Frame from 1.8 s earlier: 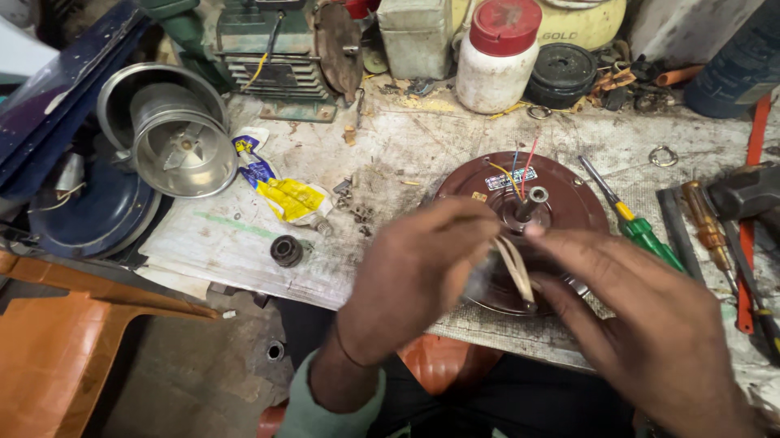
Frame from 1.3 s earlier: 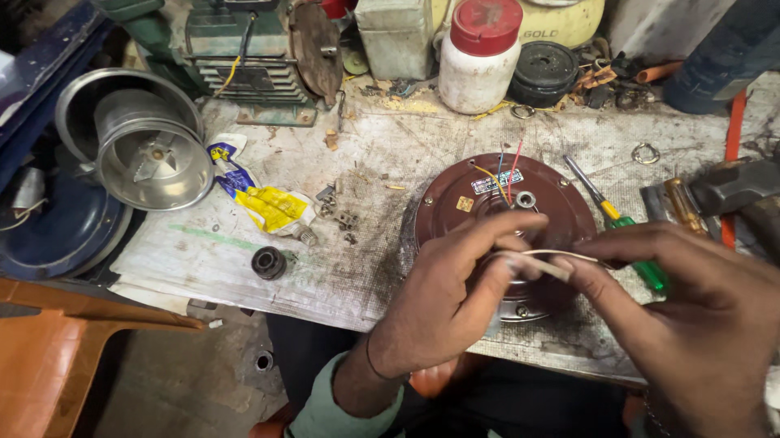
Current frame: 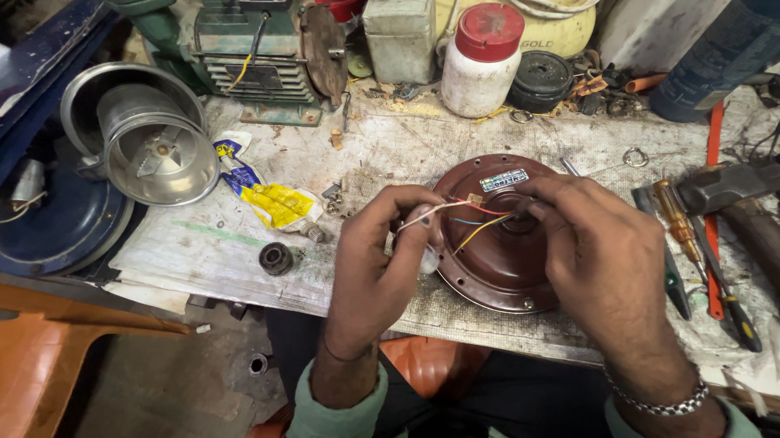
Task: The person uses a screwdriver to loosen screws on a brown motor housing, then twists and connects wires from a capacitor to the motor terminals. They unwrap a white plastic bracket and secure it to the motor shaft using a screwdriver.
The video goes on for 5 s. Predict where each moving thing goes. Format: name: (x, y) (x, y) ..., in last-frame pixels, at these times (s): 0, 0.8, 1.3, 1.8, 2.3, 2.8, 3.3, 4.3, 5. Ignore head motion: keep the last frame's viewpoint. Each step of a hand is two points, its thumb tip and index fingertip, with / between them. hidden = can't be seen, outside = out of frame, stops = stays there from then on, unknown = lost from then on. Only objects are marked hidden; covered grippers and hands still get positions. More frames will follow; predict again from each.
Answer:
grey cylindrical capacitor with white wires: (423, 243) (479, 261) (528, 275) (522, 244) (507, 243) (521, 241) (526, 251) (498, 293) (505, 281)
left hand: (429, 219)/(441, 205) (489, 269)/(506, 242) (527, 279)/(538, 255) (519, 252)/(524, 230) (524, 244)/(534, 232) (527, 242)/(540, 226) (521, 254)/(535, 239) (538, 270)/(542, 247) (529, 260)/(535, 238)
right hand: (540, 207)/(530, 183) (542, 280)/(563, 256) (541, 288)/(562, 249) (580, 254)/(593, 238) (575, 255)/(584, 232) (572, 261)/(575, 236) (563, 259)/(551, 250) (560, 261)/(567, 252) (563, 261)/(568, 231)

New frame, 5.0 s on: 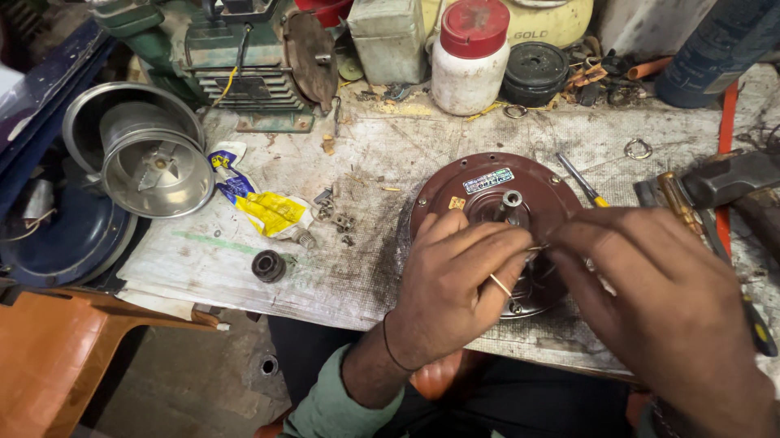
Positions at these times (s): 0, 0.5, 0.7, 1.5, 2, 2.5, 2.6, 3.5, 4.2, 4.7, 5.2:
grey cylindrical capacitor with white wires: (498, 282) (516, 291) (513, 285) (517, 278) (510, 269) (520, 278) (529, 281) (518, 268) (527, 275) (518, 282) (523, 287)
left hand: (524, 260)/(529, 238) (527, 270)/(543, 241) (532, 261)/(543, 235) (533, 250)/(542, 227) (530, 242)/(529, 228) (534, 258)/(544, 235) (534, 264)/(551, 238) (537, 245)/(536, 228) (536, 256)/(544, 231) (532, 258)/(541, 236) (534, 263)/(540, 235)
right hand: (559, 261)/(561, 230) (562, 253)/(569, 247) (579, 241)/(567, 238) (580, 233)/(568, 234) (560, 242)/(564, 219) (568, 253)/(575, 236) (570, 250)/(577, 235) (557, 234)/(569, 219) (565, 238)/(568, 225) (561, 242)/(568, 235) (566, 247)/(578, 233)

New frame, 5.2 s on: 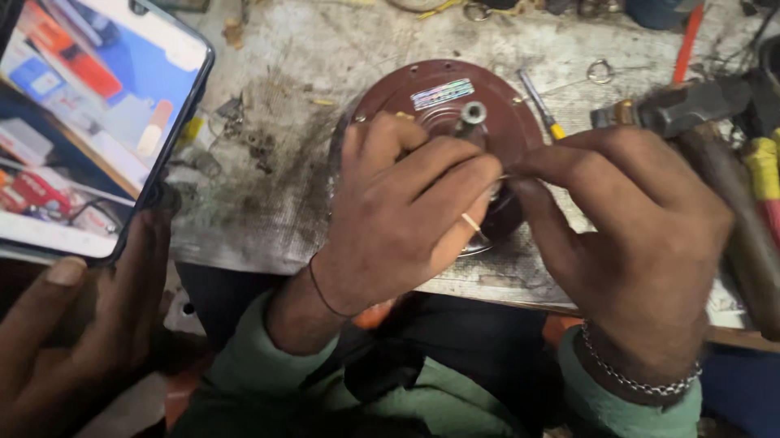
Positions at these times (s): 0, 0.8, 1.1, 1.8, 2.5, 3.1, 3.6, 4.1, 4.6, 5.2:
grey cylindrical capacitor with white wires: (470, 223) (515, 238) (510, 237) (510, 215) (499, 200) (492, 216) (439, 173) (386, 129) (416, 145) (382, 123)
left hand: (484, 197)/(494, 165) (503, 202)/(516, 182) (504, 196)/(522, 169) (492, 193)/(508, 170) (487, 189)/(501, 159) (486, 200)/(498, 173) (431, 166)/(456, 110) (375, 127)/(385, 70) (400, 186)/(422, 170) (419, 203)/(437, 182)
right hand: (519, 179)/(535, 164) (552, 300)/(521, 188) (534, 311)/(525, 185) (578, 205)/(570, 166) (545, 175)/(545, 168) (538, 185)/(550, 164) (533, 180)/(531, 172) (542, 194)/(548, 175) (546, 211)/(541, 203) (512, 226)/(519, 205)

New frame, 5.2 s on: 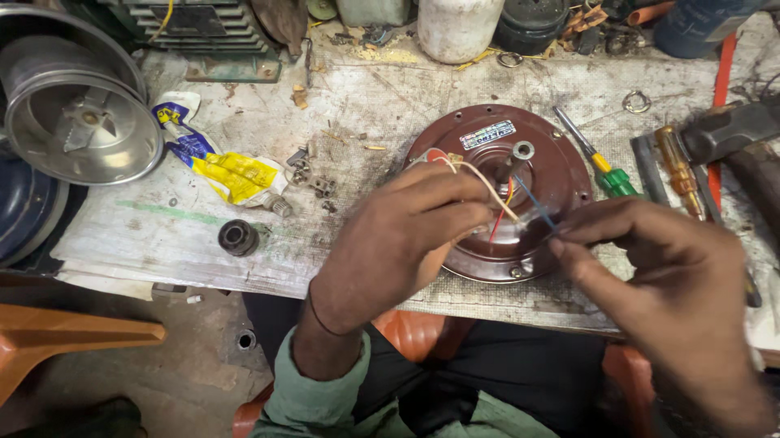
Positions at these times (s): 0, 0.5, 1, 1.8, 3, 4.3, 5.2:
grey cylindrical capacitor with white wires: (431, 163) (420, 181) (426, 175) (434, 176) (425, 197) stops
left hand: (468, 234)/(486, 213) (506, 230)/(520, 204) (509, 227)/(521, 205) (512, 233)/(538, 205) (518, 229)/(536, 206) (506, 234)/(529, 215) (506, 230)/(524, 215)
right hand: (562, 252)/(567, 232) (527, 245)/(542, 234) (538, 238)/(572, 217) (556, 234)/(597, 198) (562, 229)/(577, 200) (551, 219)/(540, 232) (544, 210)/(540, 224)

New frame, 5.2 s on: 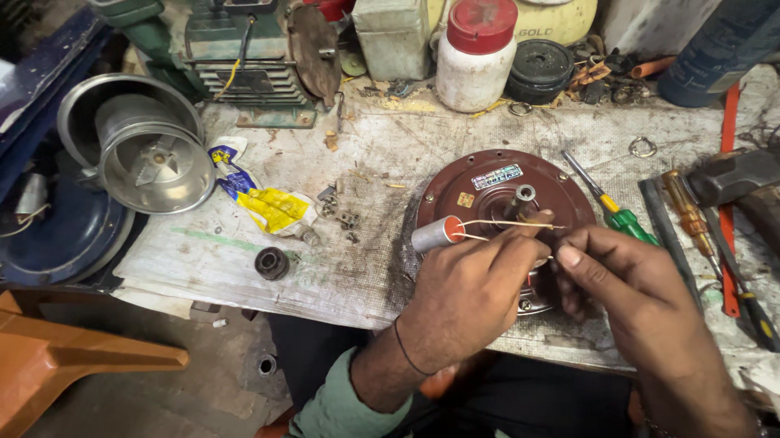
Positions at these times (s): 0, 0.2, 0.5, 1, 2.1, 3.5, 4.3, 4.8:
right hand: (557, 247)/(553, 260) (583, 261)/(584, 234) (566, 270)/(570, 250) (567, 268)/(576, 244) (560, 273)/(568, 259) (553, 262)/(569, 242) (553, 262)/(561, 243) (564, 259)/(571, 254)

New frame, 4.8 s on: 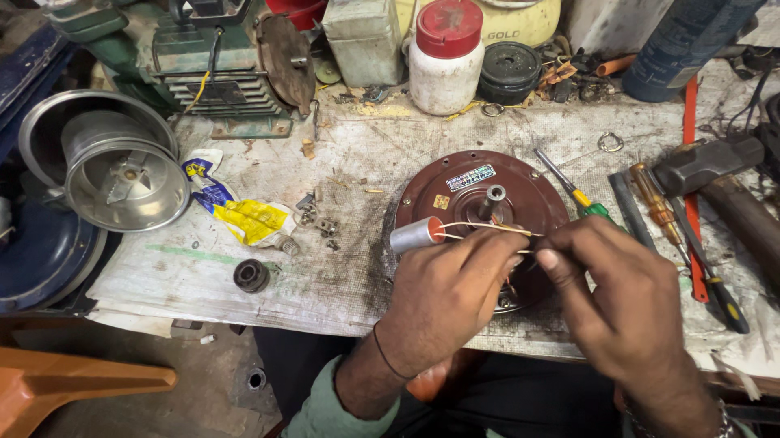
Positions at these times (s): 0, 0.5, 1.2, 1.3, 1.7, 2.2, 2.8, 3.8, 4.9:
right hand: (542, 254)/(549, 249) (551, 249)/(557, 226) (537, 254)/(547, 250) (537, 255)/(543, 247) (537, 254)/(541, 240) (556, 254)/(556, 232) (547, 257)/(548, 236) (543, 255)/(535, 251) (533, 263)/(534, 248)

